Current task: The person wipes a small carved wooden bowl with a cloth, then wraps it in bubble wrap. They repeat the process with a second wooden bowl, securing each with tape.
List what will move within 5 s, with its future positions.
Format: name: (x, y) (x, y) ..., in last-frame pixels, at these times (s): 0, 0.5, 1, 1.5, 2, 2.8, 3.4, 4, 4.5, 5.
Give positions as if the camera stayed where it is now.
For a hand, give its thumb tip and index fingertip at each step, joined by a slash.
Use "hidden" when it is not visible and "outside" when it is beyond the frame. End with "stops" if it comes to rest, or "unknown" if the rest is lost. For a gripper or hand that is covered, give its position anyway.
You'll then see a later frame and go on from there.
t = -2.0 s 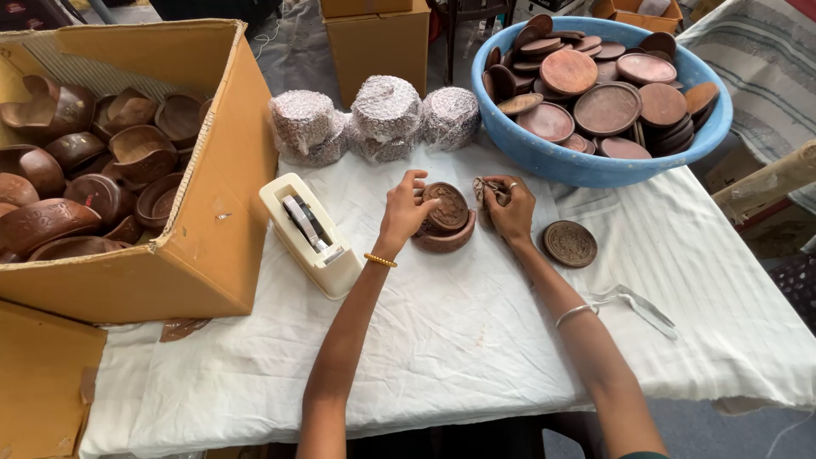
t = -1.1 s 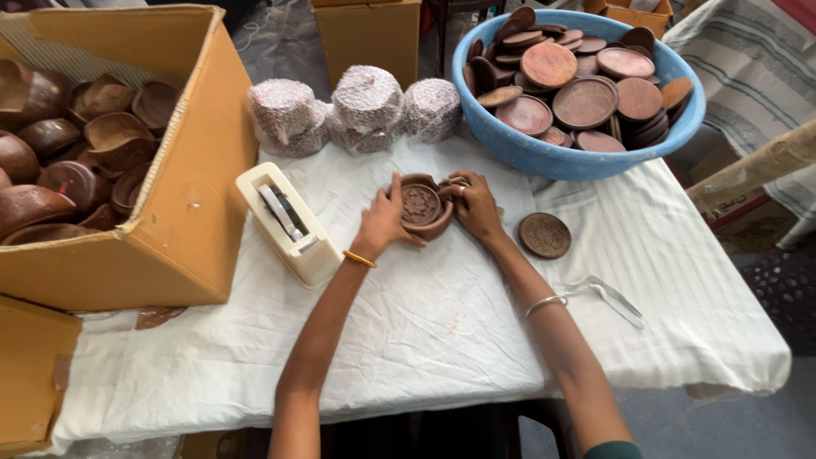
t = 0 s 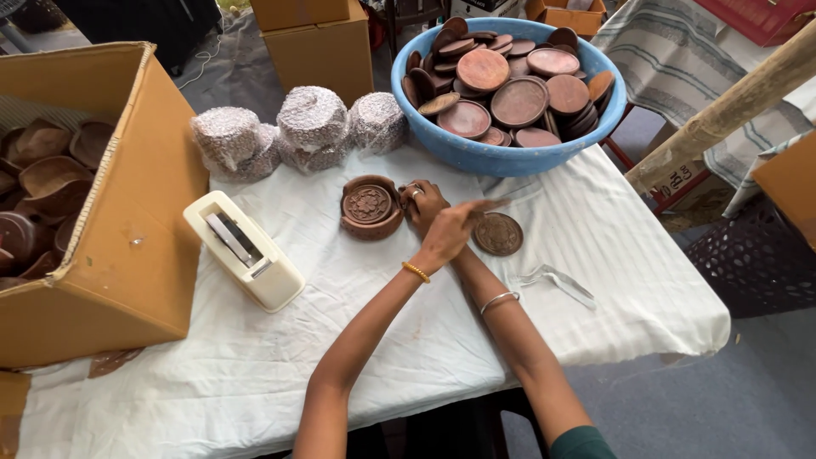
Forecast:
carved round wooden coaster: (485, 207) (350, 188) (340, 191) (344, 193) (347, 194) (345, 203) (345, 202) (348, 198) (342, 193) (341, 202)
small beige wiping cloth: (408, 196) (418, 166) (329, 170) (343, 179) (338, 181) (347, 188) (333, 189) (323, 200) (368, 187) (309, 203)
left hand: (487, 220)/(490, 206) (332, 190)/(345, 177) (330, 193)/(346, 180) (328, 194)/(346, 181) (330, 197)/(341, 180) (366, 217)/(359, 191) (361, 219)/(358, 193) (369, 226)/(369, 220) (353, 198)/(347, 193) (352, 211)/(338, 194)
right hand: (409, 201)/(405, 195) (413, 180)/(410, 166) (329, 195)/(316, 177) (344, 208)/(334, 186) (338, 226)/(334, 189) (354, 199)/(341, 180) (338, 200)/(329, 186) (343, 213)/(328, 199) (373, 177)/(366, 159) (325, 231)/(299, 220)

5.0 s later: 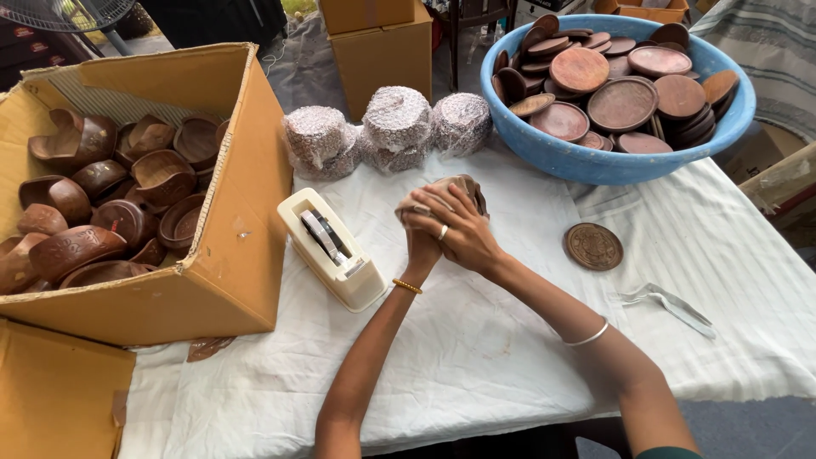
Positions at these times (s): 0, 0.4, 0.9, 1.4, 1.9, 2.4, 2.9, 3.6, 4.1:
small beige wiping cloth: (414, 204) (461, 182) (441, 182) (410, 206) (456, 194) (418, 188) (477, 168) (450, 196) (432, 196)
left hand: (443, 214)/(430, 196) (452, 207)/(443, 186) (449, 211)/(446, 197) (438, 206)/(434, 199) (439, 196)/(432, 185) (425, 203)/(424, 202) (437, 203)/(429, 198) (446, 216)/(441, 198) (439, 214)/(435, 196)
right hand: (426, 233)/(406, 221) (470, 176)/(463, 158) (447, 192)/(436, 176) (421, 217)/(408, 210) (462, 178)/(456, 164) (418, 215)/(410, 193) (479, 168)/(482, 158) (446, 192)/(441, 176) (426, 221)/(415, 197)

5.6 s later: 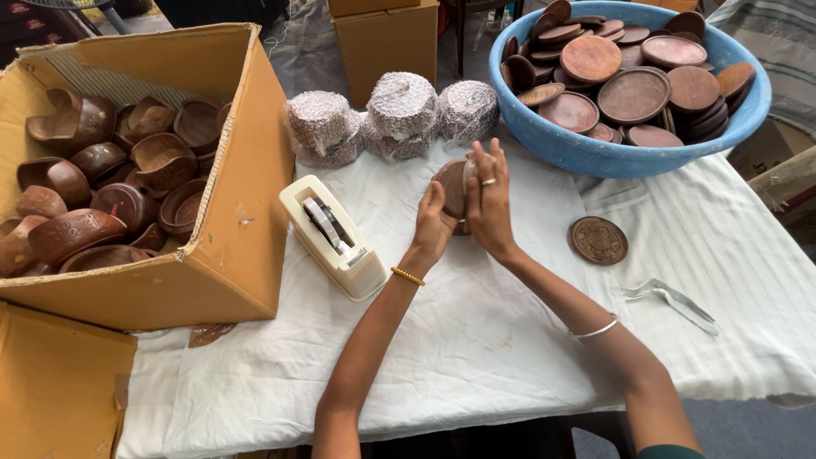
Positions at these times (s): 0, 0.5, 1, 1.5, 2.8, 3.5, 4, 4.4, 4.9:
carved round wooden coaster: (454, 189) (460, 189) hidden hidden (444, 180) (449, 194) (437, 179) (449, 195) (447, 202)
small beige wiping cloth: (469, 176) (457, 183) (446, 183) hidden (450, 183) (447, 182) (444, 184) (461, 182) (451, 198)
left hand: (441, 181)/(454, 167) (428, 177)/(455, 177) (459, 187)/(468, 173) (443, 174)/(460, 164) (399, 173)/(431, 152) (417, 180)/(444, 165) (411, 181)/(431, 156) (426, 179)/(458, 165) (459, 201)/(458, 185)
right hand: (476, 174)/(481, 144) (447, 219)/(426, 194) (437, 214)/(432, 181) (453, 196)/(454, 162) (435, 219)/(417, 209) (442, 213)/(432, 195) (447, 200)/(448, 169) (456, 187)/(450, 166) (440, 206)/(431, 187)

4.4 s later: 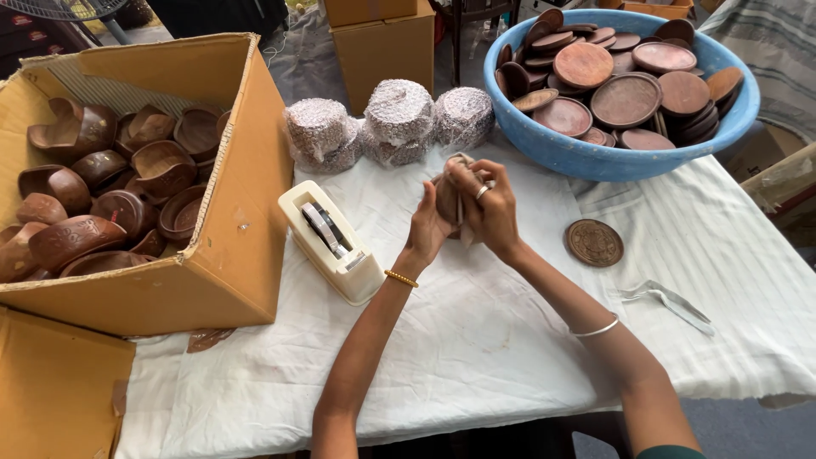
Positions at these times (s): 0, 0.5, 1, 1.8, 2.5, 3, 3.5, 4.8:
carved round wooden coaster: (449, 199) (447, 206) (444, 204) (428, 192) (432, 195) (436, 194) (442, 191) (444, 201)
small beige wiping cloth: (460, 186) (451, 202) (446, 196) (445, 197) (469, 179) (426, 192) (442, 178) (449, 205)
left hand: (427, 183)/(457, 169) (459, 204)/(458, 189) (469, 241)/(457, 184) (407, 176)/(416, 168) (394, 168)/(439, 158) (379, 176)/(444, 151) (448, 200)/(433, 154) (410, 196)/(441, 174)
right hand: (456, 191)/(450, 170) (441, 209)/(432, 191) (448, 210)/(437, 185) (455, 188)/(449, 160) (490, 165)/(499, 136) (425, 214)/(411, 192) (458, 190)/(451, 169) (462, 215)/(449, 191)

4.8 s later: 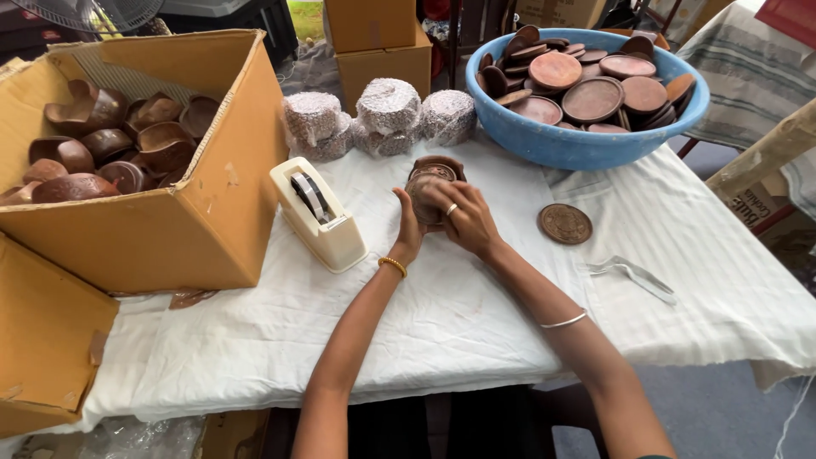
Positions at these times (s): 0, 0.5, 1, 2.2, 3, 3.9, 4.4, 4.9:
carved round wooden coaster: (428, 199) (422, 193) (422, 200) (426, 214) stops
small beige wiping cloth: (431, 195) (420, 213) (415, 215) (434, 198) (435, 202) (452, 216) (444, 219) (439, 219)
left hand: (397, 191)/(427, 178) (385, 189)/(433, 182) (382, 188)/(426, 169) (403, 188)/(440, 178) (408, 189)/(441, 180) (403, 189)/(427, 182) (404, 189)/(435, 182) (410, 193)/(443, 188)
right hand: (443, 205)/(430, 181) (425, 233)/(412, 219) (418, 242)/(407, 224) (437, 201)/(429, 185) (436, 205)/(431, 193) (444, 226)/(435, 215) (441, 220)/(440, 207) (431, 218)/(428, 206)

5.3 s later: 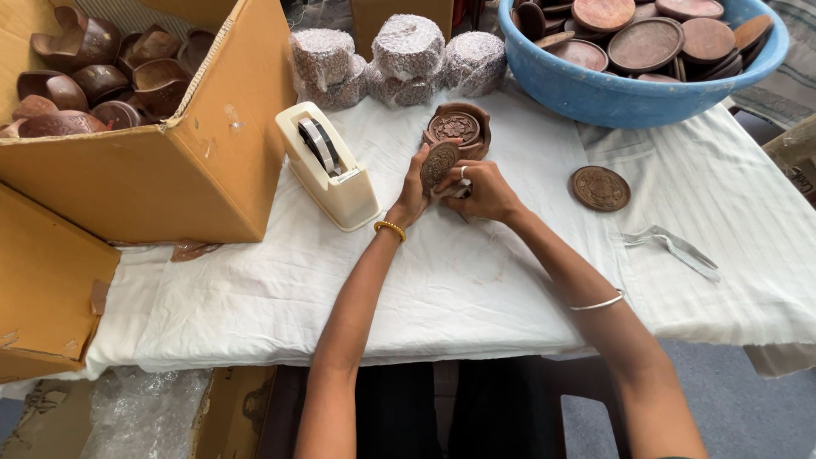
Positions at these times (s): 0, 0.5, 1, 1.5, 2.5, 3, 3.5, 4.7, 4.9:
carved round wooden coaster: (440, 166) (441, 166) (442, 166) (443, 170) (456, 172) (463, 185) (455, 180) (448, 186) (447, 187)
small beige wiping cloth: (456, 190) (454, 205) (446, 192) (454, 178) (474, 157) (469, 174) (463, 167) (456, 171) (457, 174)
left hand: (425, 143)/(459, 141) (425, 144)/(458, 141) (424, 145)/(458, 142) (426, 145)/(459, 141) (467, 192)/(460, 135) (478, 187)/(474, 155) (460, 170)/(450, 158) (454, 176)/(444, 163) (455, 179)/(444, 165)
right hand: (449, 204)/(440, 191) (444, 204)/(437, 190) (446, 198)/(437, 187) (437, 184)/(435, 176) (475, 160)/(477, 149) (481, 151)/(477, 143) (645, 353)/(640, 364) (561, 306)/(564, 284) (570, 303)/(574, 282)

